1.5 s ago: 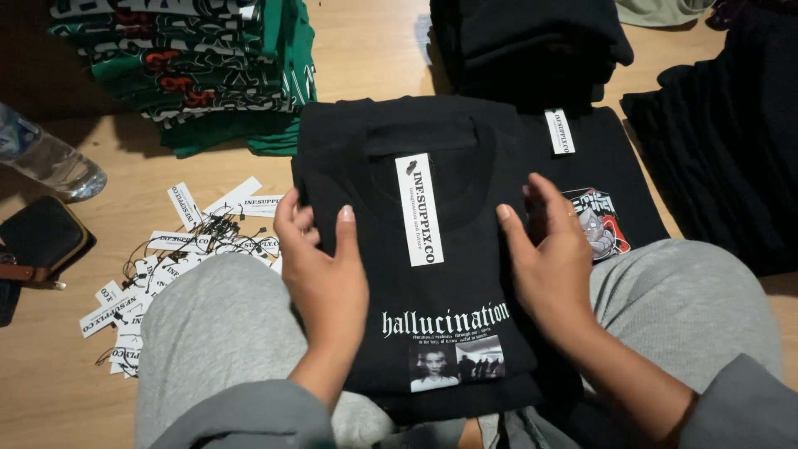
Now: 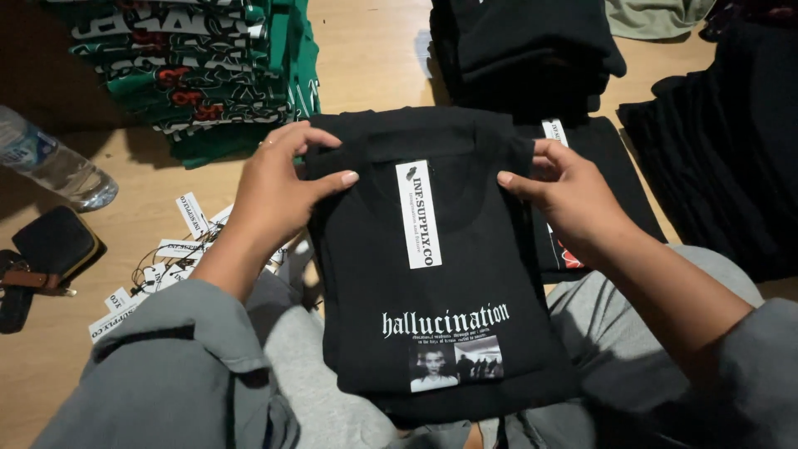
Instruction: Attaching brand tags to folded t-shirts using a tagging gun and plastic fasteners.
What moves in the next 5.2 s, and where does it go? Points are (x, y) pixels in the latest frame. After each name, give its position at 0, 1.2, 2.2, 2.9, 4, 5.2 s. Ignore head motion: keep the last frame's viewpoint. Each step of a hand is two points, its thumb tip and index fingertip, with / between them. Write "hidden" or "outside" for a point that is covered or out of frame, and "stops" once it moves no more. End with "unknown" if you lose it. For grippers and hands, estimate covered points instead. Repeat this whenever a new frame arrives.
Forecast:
black t-shirt with 'hallucination' print: (426, 256) (434, 248) (468, 182) (463, 203) (578, 196) (578, 196)
black t-shirt with small red and green graphic: hidden hidden (234, 270) (234, 270) (234, 270) (431, 268)
left hand: (353, 183)/(337, 144) (348, 188)/(327, 208) (375, 144)/(354, 137) (441, 161)/(395, 134) (418, 222)/(409, 162) (342, 200)/(319, 244)
right hand: (496, 183)/(506, 156) (515, 225)/(520, 233) (537, 135)/(535, 112) (519, 182)/(518, 144) (422, 209)/(417, 163) (473, 188)/(516, 210)

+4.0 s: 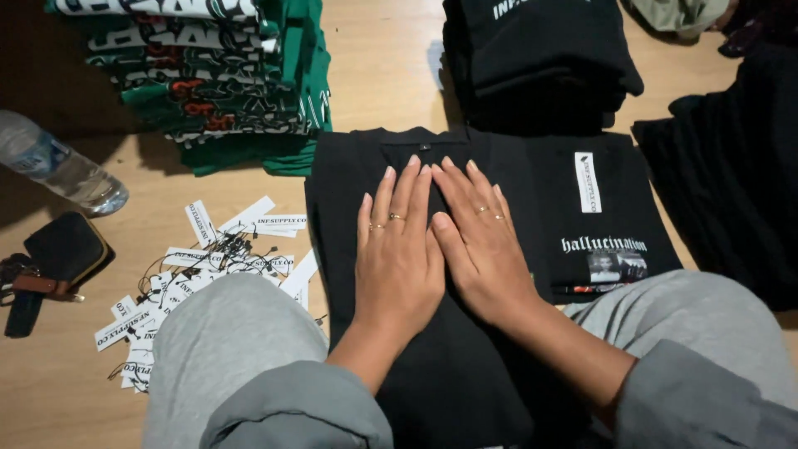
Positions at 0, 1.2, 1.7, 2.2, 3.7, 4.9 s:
black t-shirt with small red and green graphic: (443, 306) (441, 276) (440, 271) (443, 269) (443, 266) (460, 317)
left hand: (433, 230)/(428, 170) (357, 204)/(329, 246) (363, 205)/(319, 216) (365, 207)/(333, 237) (361, 191)/(332, 239) (437, 178)/(417, 151)
right hand: (438, 218)/(435, 171) (488, 200)/(528, 223) (504, 213)/(532, 224) (498, 206)/(524, 232) (489, 192)/(508, 232) (461, 194)/(471, 153)

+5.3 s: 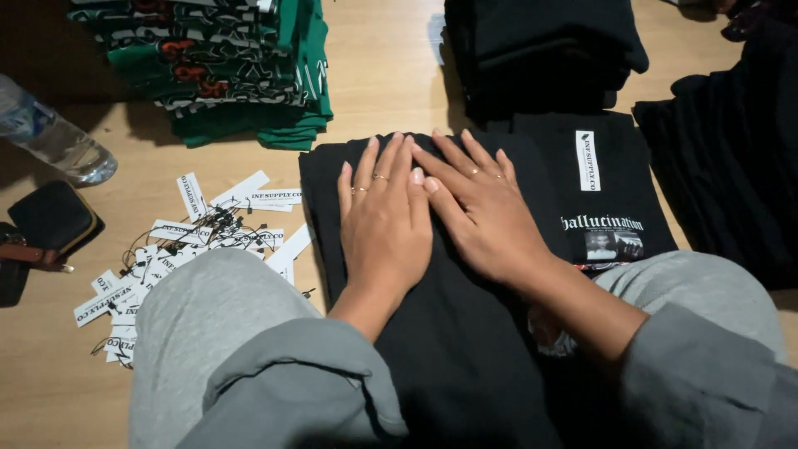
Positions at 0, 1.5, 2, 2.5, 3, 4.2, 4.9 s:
left hand: (416, 178)/(410, 141) (423, 176)/(414, 144) (425, 177)/(415, 144) (424, 177)/(414, 144) (424, 178)/(418, 147) (424, 176)/(421, 151) (426, 177)/(424, 152)
right hand: (431, 185)/(413, 148) (437, 189)/(427, 154) (436, 190)/(425, 150) (435, 188)/(428, 154) (437, 190)/(430, 153) (435, 189)/(427, 152) (438, 190)/(434, 147)

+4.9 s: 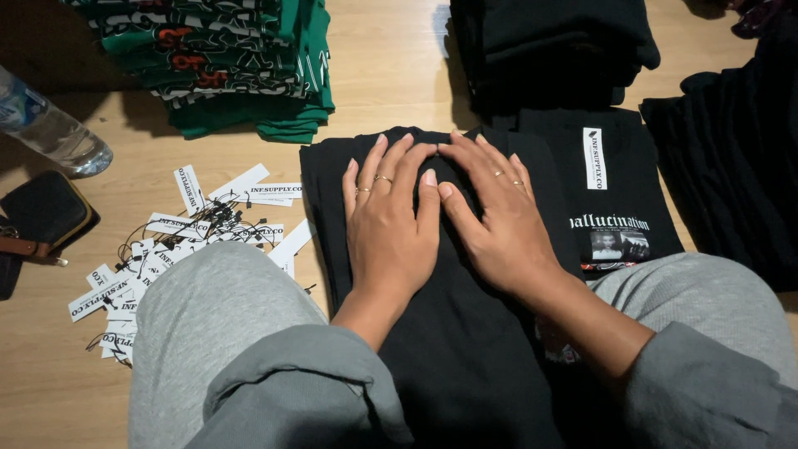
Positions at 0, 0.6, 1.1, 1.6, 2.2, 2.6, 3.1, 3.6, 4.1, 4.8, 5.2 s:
white brand tag with black string: hidden hidden hidden hidden hidden hidden hidden hidden (251, 176) (325, 240) (328, 244)
left hand: (431, 176)/(430, 150) (434, 183)/(433, 152) (425, 186)/(429, 161) (269, 226)/(259, 224) (262, 238)/(249, 242) (262, 236)/(251, 246) (262, 213)/(240, 221) (249, 194)/(242, 203) (243, 184)/(248, 174) (440, 179)/(442, 164) (433, 189)/(438, 166)
right hand: (443, 189)/(440, 146) (444, 190)/(446, 146) (443, 187)/(432, 149) (446, 182)/(430, 145) (443, 180)/(426, 143) (442, 179)/(425, 143) (443, 180)/(426, 144) (445, 181)/(429, 144) (444, 180)/(429, 144) (434, 192)/(431, 160) (453, 187)/(443, 185)

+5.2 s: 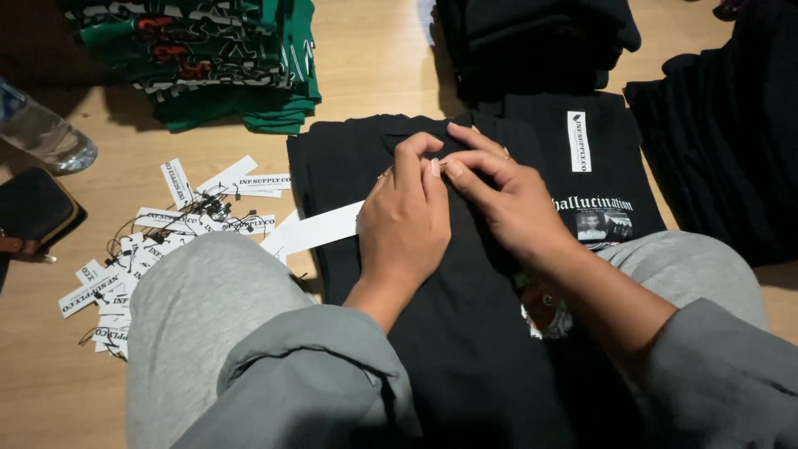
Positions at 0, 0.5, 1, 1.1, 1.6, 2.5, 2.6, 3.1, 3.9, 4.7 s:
left hand: (431, 169)/(435, 147) (449, 170)/(450, 166) (435, 153)/(430, 171) (433, 148)/(424, 167) (379, 150)/(352, 155) (433, 141)/(430, 147) (428, 140)/(422, 145) (401, 143)/(400, 153) (411, 119)/(402, 123) (418, 119)/(408, 122)
right hand: (449, 169)/(439, 167) (461, 170)/(450, 174) (475, 157)/(464, 167) (475, 156)/(464, 166) (458, 160)/(457, 167) (455, 157)/(454, 150) (448, 165)/(453, 144) (430, 148)/(435, 135) (418, 136)/(420, 133) (425, 144)/(425, 137)

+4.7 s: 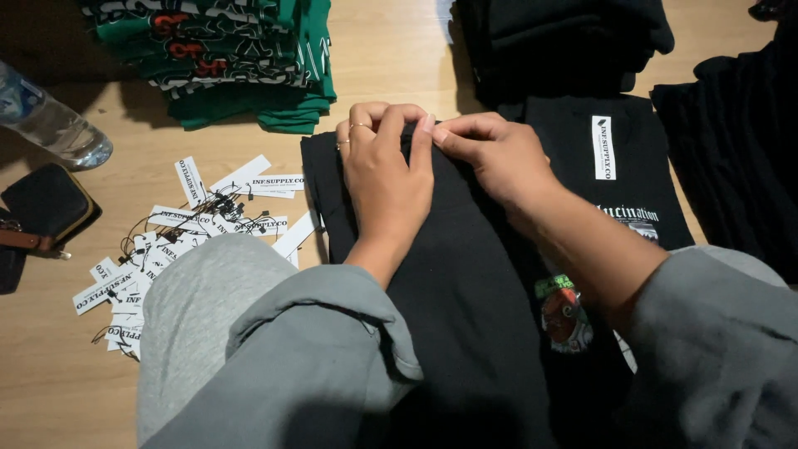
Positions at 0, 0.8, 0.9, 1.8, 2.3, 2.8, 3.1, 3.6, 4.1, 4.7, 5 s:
left hand: (431, 121)/(420, 124) (423, 136)/(418, 143) (421, 136)/(416, 142) (420, 138)/(418, 144) (423, 138)/(422, 141) (432, 135)/(427, 135) (430, 138)/(430, 135) (428, 143)/(428, 139) stops

